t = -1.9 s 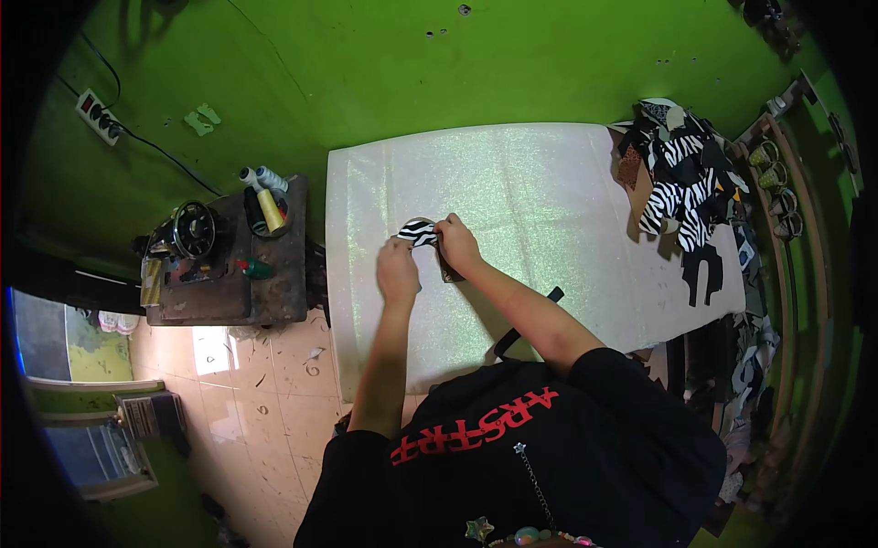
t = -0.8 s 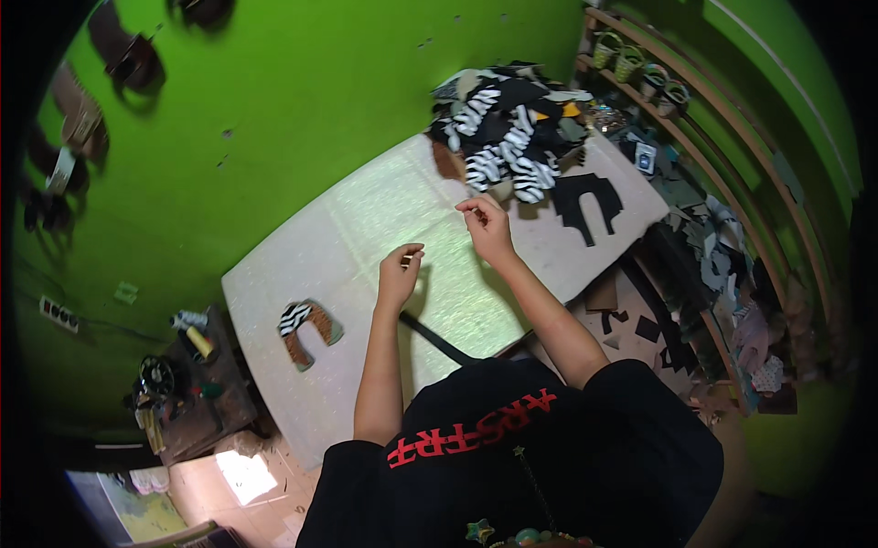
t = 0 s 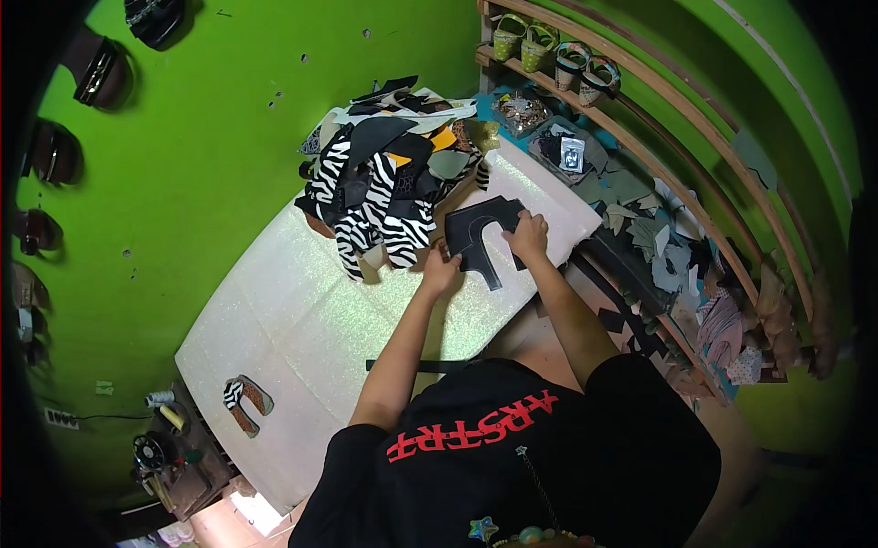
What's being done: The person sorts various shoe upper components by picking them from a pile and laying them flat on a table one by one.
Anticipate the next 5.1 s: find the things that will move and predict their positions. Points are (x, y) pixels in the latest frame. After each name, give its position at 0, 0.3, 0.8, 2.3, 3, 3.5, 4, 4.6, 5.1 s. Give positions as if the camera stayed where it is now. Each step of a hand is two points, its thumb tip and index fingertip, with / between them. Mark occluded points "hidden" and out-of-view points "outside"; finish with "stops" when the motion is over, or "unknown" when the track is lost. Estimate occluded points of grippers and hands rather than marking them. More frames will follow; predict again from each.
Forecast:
black U-shaped shoe upper: (483, 216) (490, 214) (503, 202) (273, 323) stops
black rounded toe cap piece: (379, 133) (379, 133) (379, 133) (379, 133) (379, 133) (379, 132) (378, 137) (291, 231) (254, 326)
left hand: (460, 254)/(448, 244) (461, 250)/(454, 243) (475, 262)/(479, 266) (279, 373)/(273, 369) (280, 358)/(284, 356) (338, 258)/(339, 250) (366, 190)/(351, 183) (286, 258)/(289, 258) (255, 351)/(256, 350)
right hand: (507, 233)/(523, 214) (511, 224)/(523, 218) (528, 208)/(529, 197) (302, 327)/(295, 308) (303, 299)/(295, 281) (393, 146)/(400, 129) (403, 134)/(411, 119) (322, 228)/(328, 216) (268, 312)/(275, 306)

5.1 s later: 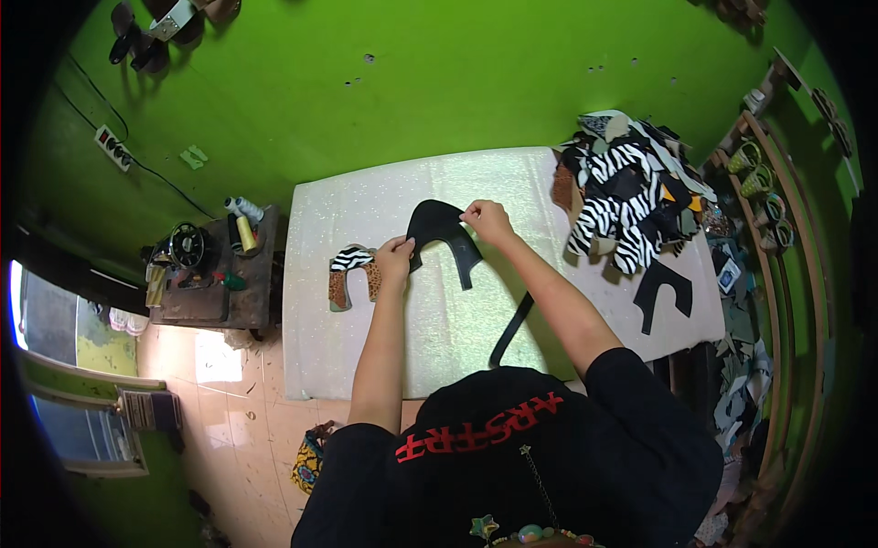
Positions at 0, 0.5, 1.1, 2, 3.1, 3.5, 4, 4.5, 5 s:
zebra-print U-shaped shoe upper: (620, 159) (620, 159) (620, 159) (620, 159) (620, 159) (608, 158) (558, 204) (419, 243) (359, 256)
left hand: (413, 240)/(411, 240) (406, 252)/(401, 252) (431, 258)/(424, 240) (445, 263)/(429, 240) (617, 235)/(613, 212) (606, 226)/(598, 189) (544, 226)/(527, 214) (395, 279)/(396, 272) (341, 288)/(338, 277)
right hand: (461, 218)/(468, 219) (449, 229)/(456, 225) (449, 235)/(446, 228) (473, 246)/(471, 225) (644, 196)/(658, 180) (631, 193)/(640, 186) (578, 206)/(579, 199) (434, 252)/(440, 241) (386, 273)/(390, 268)

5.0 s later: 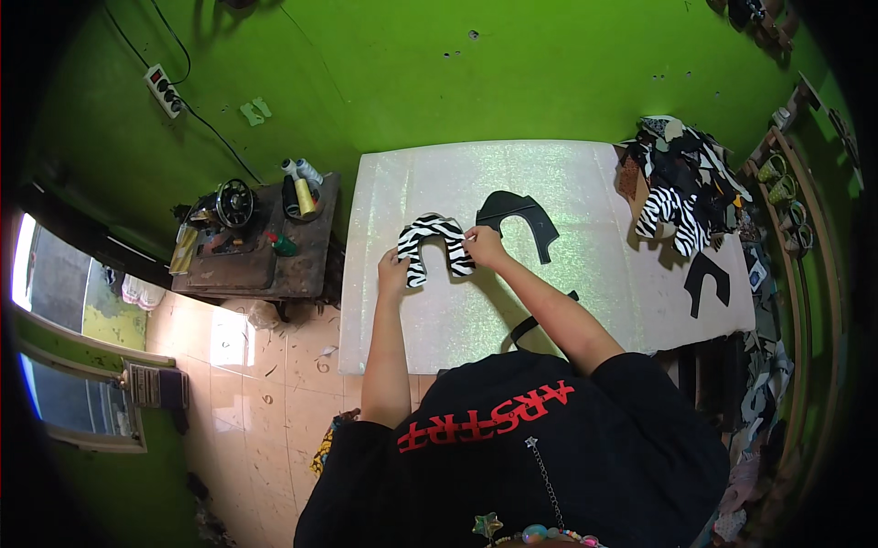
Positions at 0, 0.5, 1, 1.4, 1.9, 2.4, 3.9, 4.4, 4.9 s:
small zebra-print toe piece: hidden hidden hidden hidden hidden hidden (732, 154) (697, 174) (593, 197)
left hand: (407, 259)/(403, 248) (407, 269)/(400, 248) (419, 267)/(413, 244) (427, 275)/(417, 252) (426, 260)/(414, 243) (558, 222)/(549, 201) (684, 189)/(681, 169) (673, 182)/(670, 181) (561, 207)/(555, 206)
right hand: (461, 244)/(463, 241) (463, 243)/(465, 236) (454, 249)/(451, 235) (452, 265)/(450, 246) (473, 248)/(474, 234) (608, 217)/(608, 206) (736, 165)/(737, 163) (692, 180)/(694, 162) (594, 207)/(598, 208)

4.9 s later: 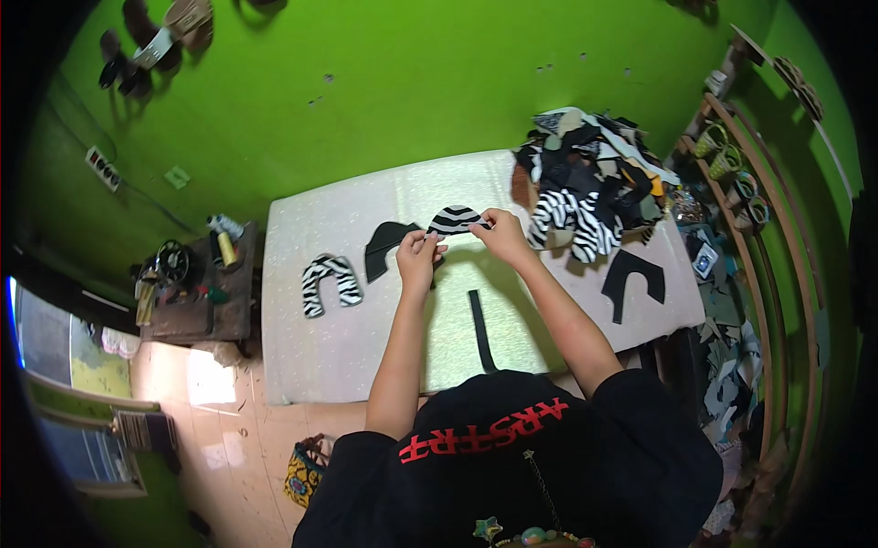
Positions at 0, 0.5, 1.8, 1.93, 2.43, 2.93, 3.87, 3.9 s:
small zebra-print toe piece: (457, 221) (344, 281) (319, 266) stops
left hand: (433, 234)/(430, 232) (333, 295)/(333, 295) (335, 292)/(328, 278) (337, 293)/(327, 277) (334, 284)/(325, 273) (449, 256)/(439, 236) (589, 180)/(587, 155) (588, 179)/(585, 153)
right hand: (471, 228)/(480, 227) (365, 273)/(367, 267) (345, 274)/(344, 267) (347, 282)/(343, 271) (384, 267)/(380, 252) (536, 202)/(544, 186) (620, 146)/(620, 148) (622, 143)/(622, 145)

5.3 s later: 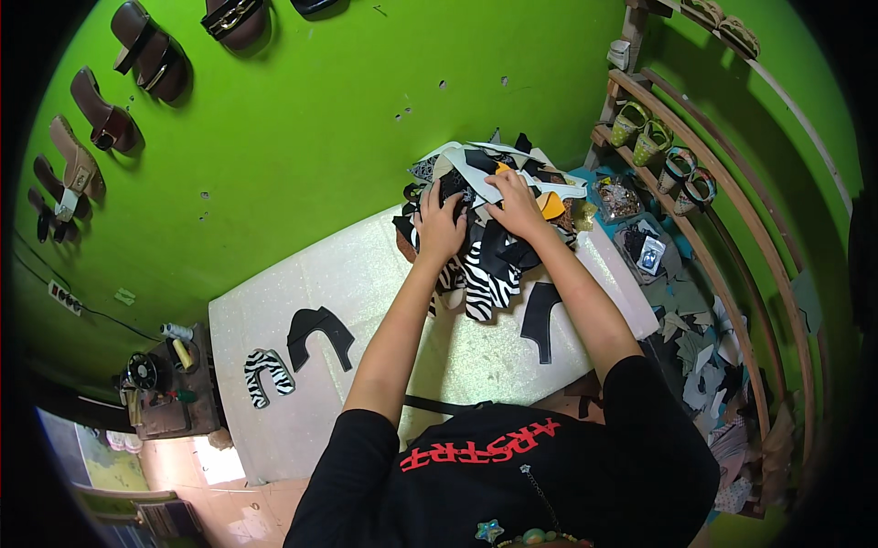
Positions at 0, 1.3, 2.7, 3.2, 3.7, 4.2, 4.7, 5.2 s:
black speckled U-shaped fabric upper: (451, 185) (444, 202) (363, 365) (284, 396) (263, 371) (271, 362) (265, 364) (263, 364)
left hand: (464, 215)/(459, 196) (441, 214)/(427, 189) (371, 372)/(366, 358) (288, 403)/(283, 393) (249, 386)/(250, 382) (263, 384)/(252, 374) (265, 388)/(249, 378) (312, 374)/(294, 358)
right hand: (490, 206)/(491, 181) (533, 213)/(538, 197) (371, 344)/(373, 335) (300, 395)/(296, 384) (285, 369)/(290, 364) (288, 358)/(293, 352) (290, 368)/(291, 353) (349, 346)/(354, 332)

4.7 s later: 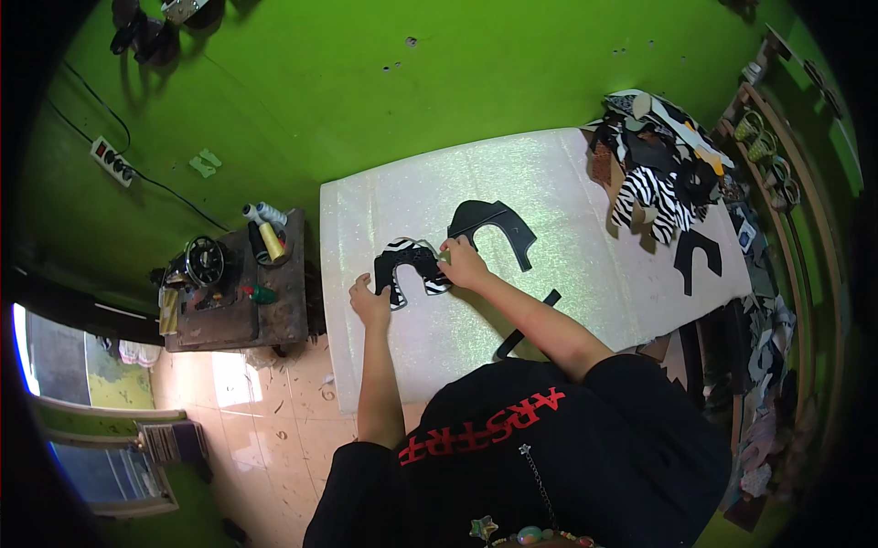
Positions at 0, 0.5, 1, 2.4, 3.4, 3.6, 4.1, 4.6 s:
white-grey shoe upper piece: hidden hidden hidden (655, 124) (626, 116) (625, 115) (670, 116) (691, 114)
left hand: (388, 290)/(368, 276) (480, 271)/(460, 251) (604, 227)/(594, 205) (658, 141)/(657, 137) (622, 126)/(614, 127) (623, 130)/(614, 130) (645, 135)/(639, 135) (644, 158)/(643, 153)
right hand: (442, 264)/(445, 248) (538, 243)/(543, 230) (660, 208)/(665, 198) (691, 147)/(689, 131) (683, 157)/(689, 135) (683, 152)/(691, 131) (681, 141)/(677, 140) (711, 131)/(709, 129)

